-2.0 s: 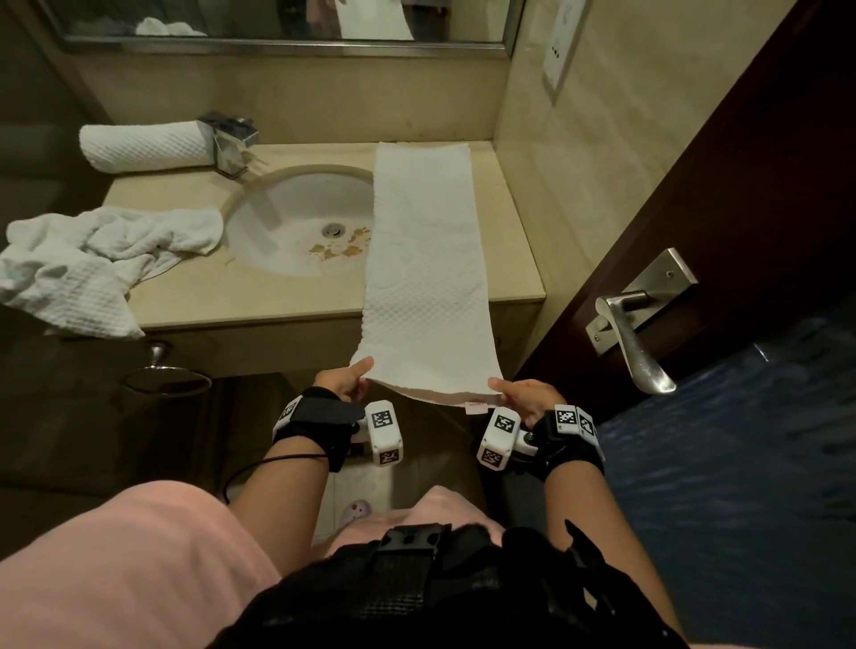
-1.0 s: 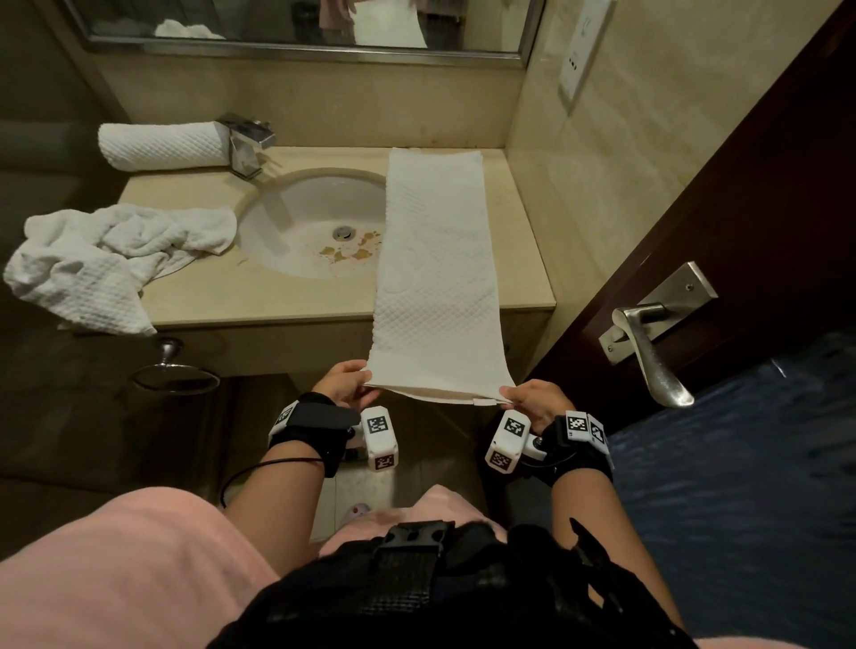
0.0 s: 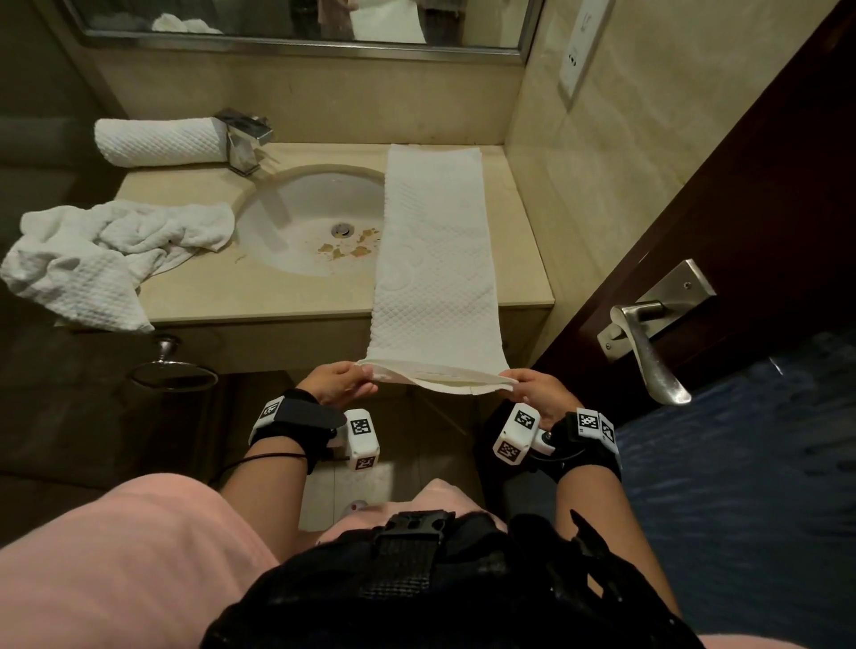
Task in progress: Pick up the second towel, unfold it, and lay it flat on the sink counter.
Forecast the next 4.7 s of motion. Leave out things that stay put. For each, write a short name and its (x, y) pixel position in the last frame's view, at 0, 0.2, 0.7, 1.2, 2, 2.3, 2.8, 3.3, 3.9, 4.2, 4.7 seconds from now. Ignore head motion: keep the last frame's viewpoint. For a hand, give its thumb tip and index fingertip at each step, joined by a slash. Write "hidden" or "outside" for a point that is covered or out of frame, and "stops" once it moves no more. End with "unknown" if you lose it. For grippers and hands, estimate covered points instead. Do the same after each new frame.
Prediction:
left hand: (370, 370)/(375, 373) (369, 368)/(375, 372) (369, 363)/(373, 368) (377, 373)/(376, 372) (368, 362)/(371, 360) (362, 360)/(375, 355) (356, 357)/(375, 349) (374, 347)/(378, 351) (385, 329)/(379, 347) (387, 336)/(376, 359) (387, 337)/(382, 351)
right hand: (505, 397)/(495, 381) (496, 398)/(501, 382) (496, 370)/(500, 371) (492, 382)/(493, 386) (491, 375)/(485, 372) (480, 374)/(475, 363) (480, 359)/(481, 350) (487, 343)/(487, 342) (488, 356)/(491, 359) stops

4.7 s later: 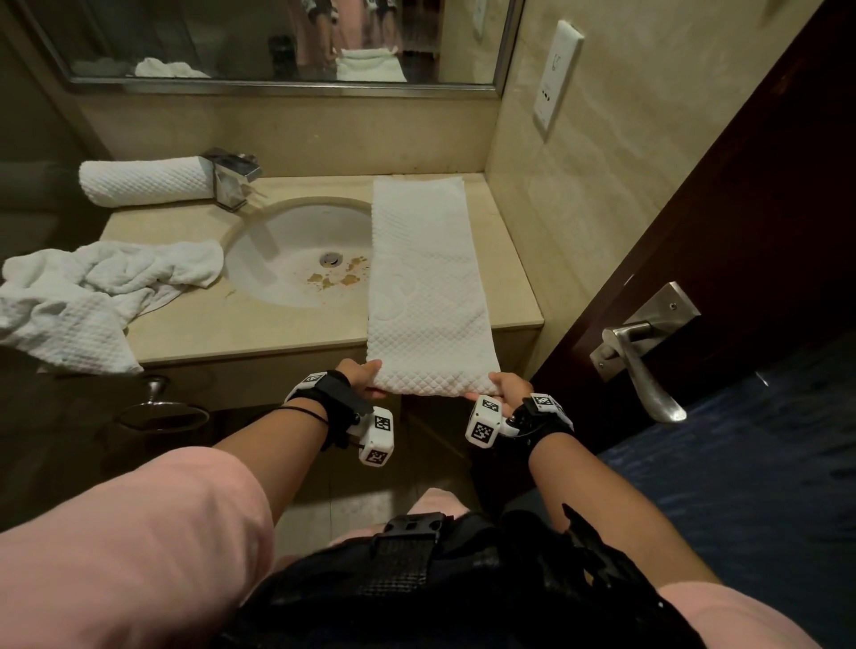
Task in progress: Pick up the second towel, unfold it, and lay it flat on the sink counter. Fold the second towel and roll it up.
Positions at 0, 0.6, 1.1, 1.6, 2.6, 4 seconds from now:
left hand: (383, 366)/(379, 380) (376, 372)/(377, 362) (375, 361)/(381, 358) (433, 403)/(426, 364) (438, 385)/(419, 360) (434, 371)/(430, 348)
right hand: (485, 381)/(484, 381) (486, 381)/(488, 377) (485, 374)/(488, 375) (484, 365)/(479, 372) (457, 380)/(457, 356) (439, 365)/(444, 342)

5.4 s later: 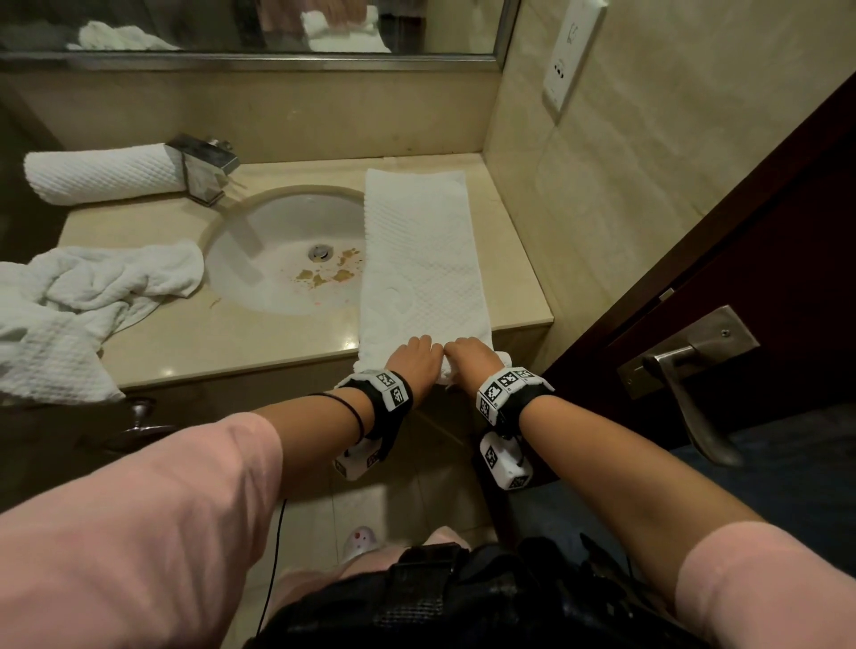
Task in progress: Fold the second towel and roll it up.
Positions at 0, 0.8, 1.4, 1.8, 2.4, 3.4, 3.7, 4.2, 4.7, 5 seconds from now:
left hand: (428, 371)/(431, 348) (438, 371)/(432, 345) (427, 363)/(427, 335) (437, 362)/(432, 338) (432, 343)/(427, 323) (438, 350)/(433, 326) (424, 347)/(430, 315) (434, 343)/(433, 319) (429, 351)/(431, 323) (425, 352)/(428, 323)
right hand: (452, 372)/(450, 355) (450, 384)/(450, 348) (425, 360)/(437, 338) (446, 353)/(443, 325) (439, 341)/(442, 317) (446, 340)/(445, 319) (444, 341)/(445, 324) (453, 319)/(448, 317) (446, 344)/(444, 329) (444, 339)/(442, 311)

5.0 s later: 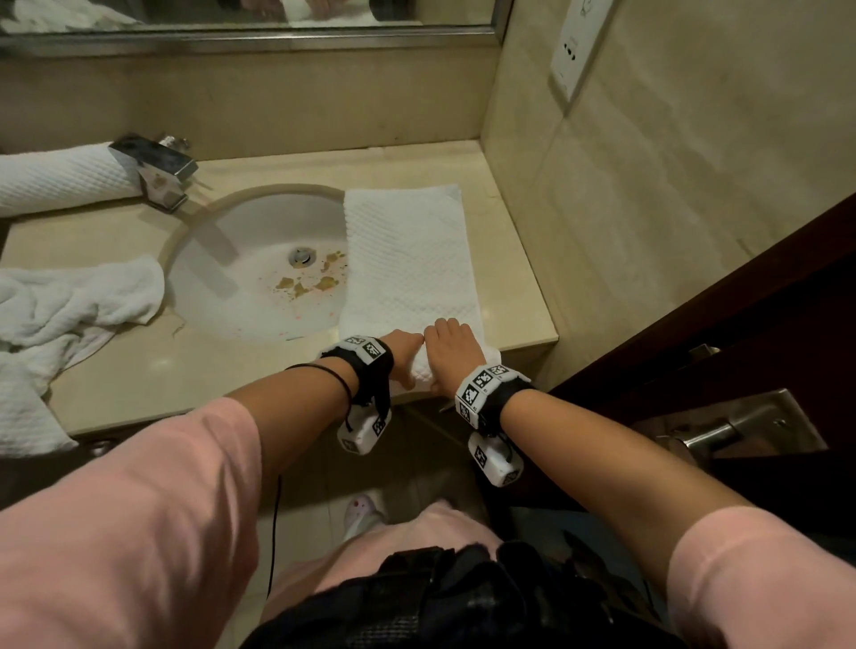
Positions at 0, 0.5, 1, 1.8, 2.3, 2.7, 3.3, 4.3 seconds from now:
left hand: (413, 386)/(418, 350) (421, 390)/(414, 340) (417, 405)/(410, 351) (418, 386)/(405, 363) (408, 380)/(409, 348) (419, 376)/(412, 346) (400, 372)/(407, 347) (415, 386)/(409, 353)
right hand: (435, 368)/(432, 336) (437, 379)/(437, 348) (436, 394)/(434, 356) (448, 379)/(435, 358) (427, 385)/(424, 345) (440, 357)/(436, 339) (434, 352)/(431, 347) (444, 353)/(433, 345)

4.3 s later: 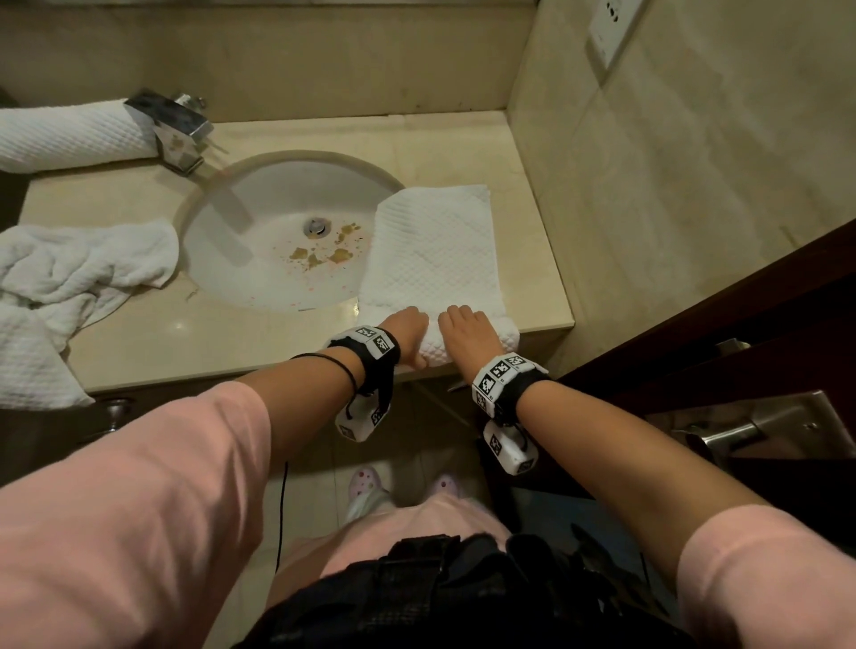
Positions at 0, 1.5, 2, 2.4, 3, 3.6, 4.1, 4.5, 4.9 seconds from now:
white textured towel: (435, 281) (436, 275) (439, 279) (442, 274) (438, 265) (438, 266) (440, 272) (441, 267) (443, 259)
left hand: (425, 364)/(420, 331) (422, 347)/(429, 305) (412, 342)/(425, 325) (424, 344)/(430, 303) (409, 327)/(416, 317) (421, 301)/(430, 288) (423, 321)/(432, 286) (427, 319)/(431, 283) (430, 310)/(437, 268)
right hand: (456, 333)/(445, 324) (447, 337)/(451, 310) (453, 349)/(454, 313) (463, 344)/(454, 330) (453, 299)/(456, 304) (451, 309)/(450, 298) (460, 325)/(455, 298) (456, 328)/(454, 286) (433, 318)/(453, 275)

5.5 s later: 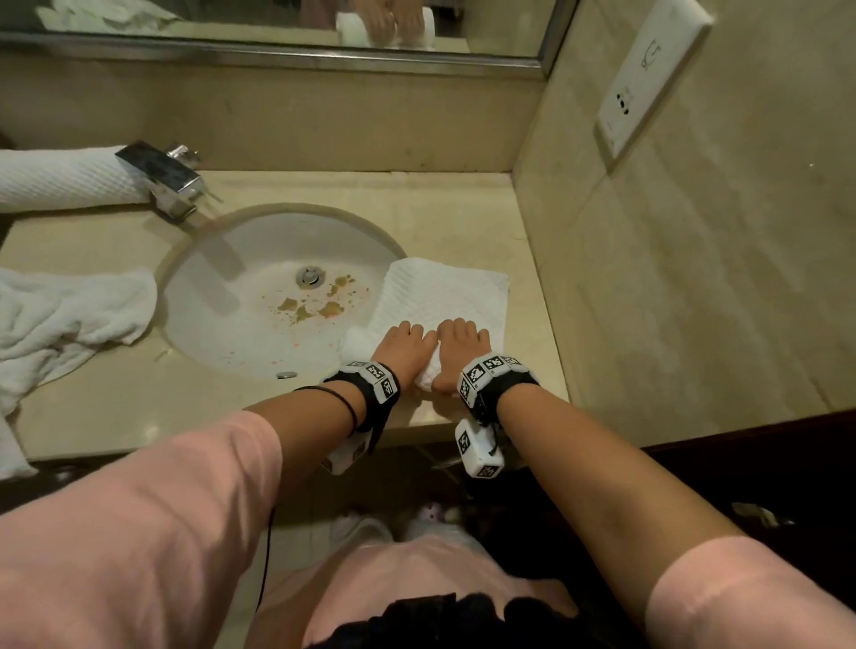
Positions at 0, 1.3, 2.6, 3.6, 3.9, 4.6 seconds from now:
white textured towel: (433, 327) (449, 351) (445, 352) (453, 343) (455, 340) (457, 337)
left hand: (421, 375)/(425, 338) (431, 416)/(440, 367) (422, 368)/(435, 354) (428, 356)/(442, 333) (415, 366)/(428, 351) (435, 371)/(452, 323)
right hand: (424, 379)/(445, 334) (459, 409)/(459, 367) (463, 406)/(464, 358) (460, 386)/(473, 357) (458, 387)/(468, 355) (449, 374)/(473, 327)

